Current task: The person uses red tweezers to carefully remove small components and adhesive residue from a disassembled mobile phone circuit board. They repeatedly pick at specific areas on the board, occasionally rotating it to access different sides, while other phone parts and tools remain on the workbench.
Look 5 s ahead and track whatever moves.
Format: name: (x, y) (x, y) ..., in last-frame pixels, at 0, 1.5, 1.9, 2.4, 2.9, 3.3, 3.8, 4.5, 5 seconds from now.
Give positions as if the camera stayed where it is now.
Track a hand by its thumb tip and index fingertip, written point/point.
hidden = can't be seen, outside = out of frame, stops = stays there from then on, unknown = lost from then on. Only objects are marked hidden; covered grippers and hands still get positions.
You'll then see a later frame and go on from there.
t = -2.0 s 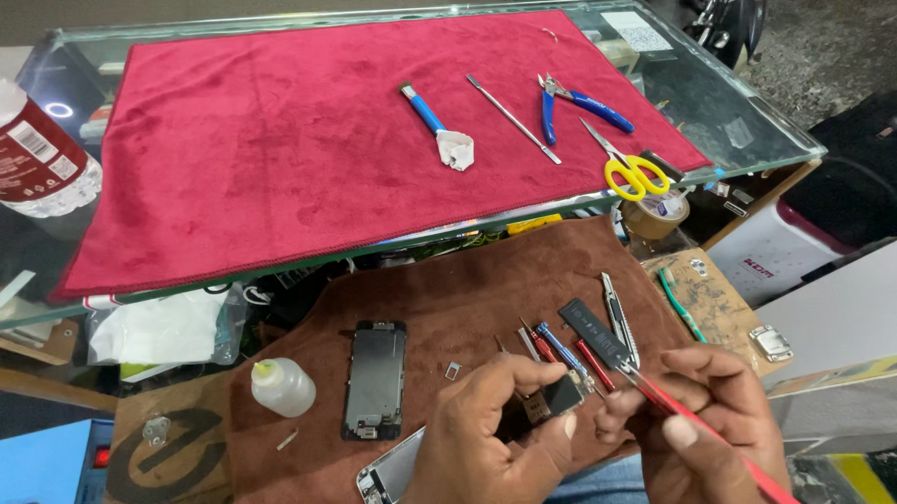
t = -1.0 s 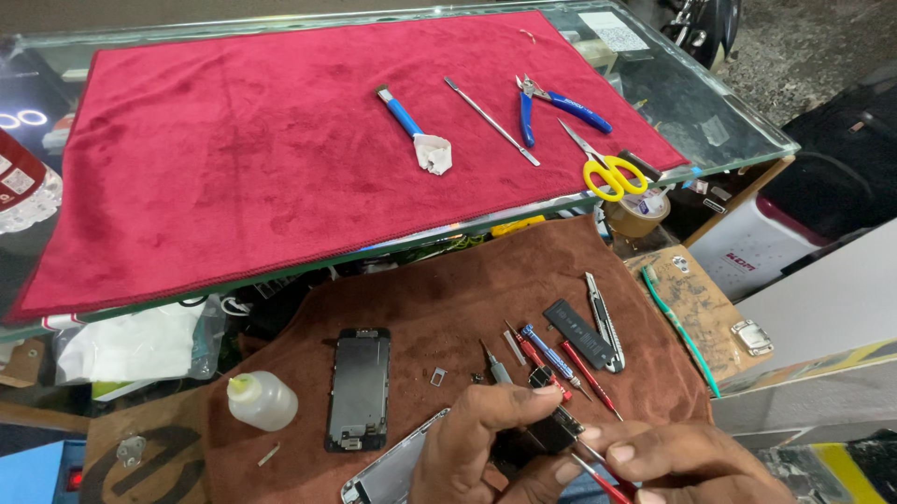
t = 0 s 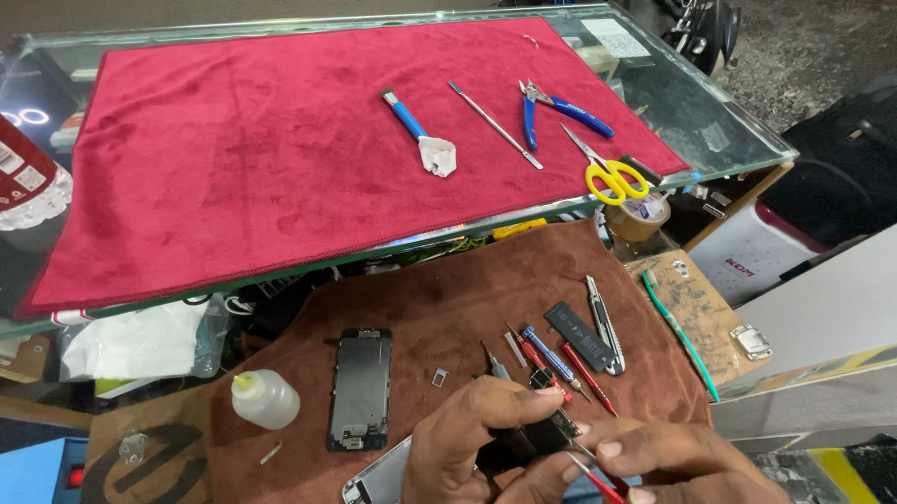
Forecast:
red tweezers: (603, 480) (621, 464) (724, 444) (651, 424) (602, 432) (579, 428) (585, 428) (586, 432) (586, 439)
phone circuit board: (530, 442) (553, 435) (536, 413) (463, 322) (495, 379) (506, 394) (511, 407) (515, 416) (538, 441)
left hand: (577, 460)/(553, 404) (532, 412)/(543, 381) (514, 402)/(521, 377) (479, 363)/(438, 311) (513, 400)/(500, 371) (528, 414)/(511, 386) (535, 420)/(511, 396) (539, 422)/(514, 404) (543, 432)/(527, 422)
right hand: outside/(643, 494) (624, 489)/(651, 459) (693, 448)/(696, 398) (663, 455)/(654, 324) (599, 445)/(600, 408) (588, 437)/(590, 402) (588, 433)/(599, 406) (591, 437)/(599, 408) (592, 443)/(589, 422)

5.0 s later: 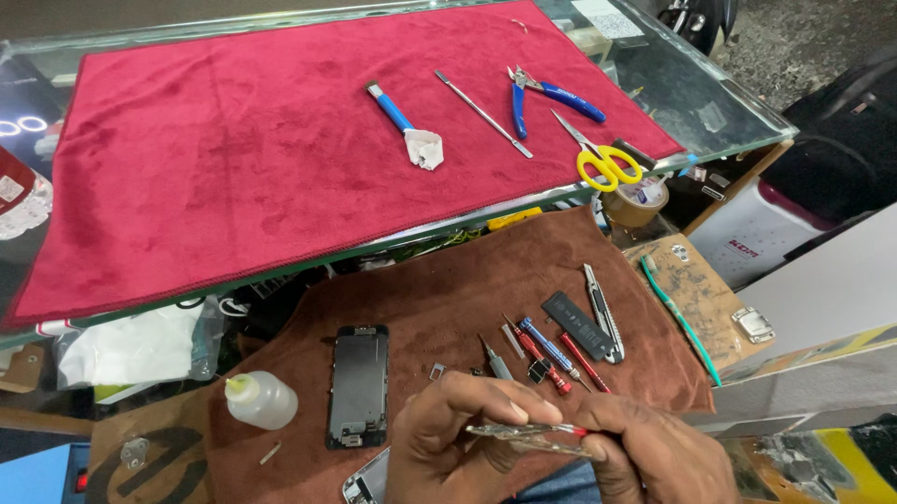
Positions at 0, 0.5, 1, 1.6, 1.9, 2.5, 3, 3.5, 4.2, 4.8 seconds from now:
red tweezers: (579, 433) (573, 441) (573, 415) (566, 420) (565, 431) (553, 418) (556, 415) (559, 421) (564, 418) (552, 434)
phone circuit board: (526, 438) (525, 421) (502, 392) (494, 397) (502, 404) (500, 387) (492, 386) (497, 390) stops
left hand: (531, 429)/(514, 419) (534, 433)/(519, 406) (516, 411)/(498, 391) (519, 411)/(500, 394) (525, 422)/(510, 402) (511, 409)/(500, 388) (508, 403)/(494, 380) (513, 408)/(497, 388) (513, 412)/(497, 394) (510, 410)/(491, 388)
right hand: (584, 437)/(582, 415) (586, 438)/(564, 444) (577, 431)/(572, 401) (568, 429)/(577, 408) (570, 434)/(565, 418) (568, 429)/(555, 424) (566, 428)/(559, 409) (573, 431)/(559, 415) (572, 428)/(571, 406) (566, 432)/(552, 439)

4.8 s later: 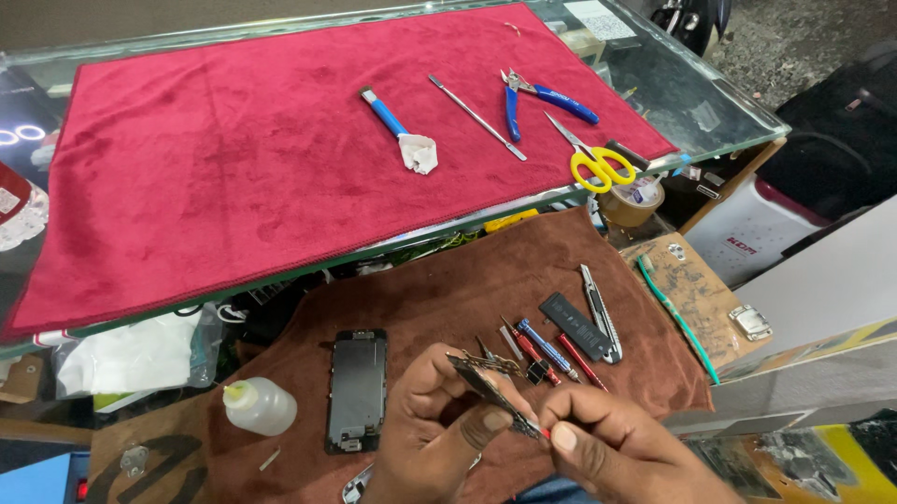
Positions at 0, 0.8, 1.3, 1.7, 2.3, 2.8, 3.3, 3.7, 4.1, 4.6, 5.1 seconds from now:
red tweezers: (547, 434) (554, 422) (550, 432) (558, 417) (553, 423) (542, 439) (557, 419) (574, 428) (560, 455) (553, 461) (555, 474)
phone circuit board: (491, 393) (482, 393) (491, 393) (477, 384) (485, 392) (487, 390) (448, 383) (455, 382) (459, 388) (467, 380) (489, 385)
left hand: (503, 411)/(484, 389) (498, 408)/(484, 387) (506, 411)/(488, 390) (490, 403)/(477, 376) (498, 404)/(489, 383) (493, 407)/(495, 381) (464, 396)/(457, 363) (471, 390)/(471, 366) (455, 394)/(475, 359) (465, 387)/(501, 344) (499, 410)/(531, 357)
right hand: (560, 432)/(547, 439) (562, 430)/(561, 408) (561, 435)/(550, 428) (566, 433)/(562, 410) (563, 432)/(554, 416) (556, 436)/(534, 449) (560, 439)/(561, 409) (577, 448)/(577, 413) (559, 478)/(554, 443) (554, 488)/(544, 452) (546, 497)/(556, 474)

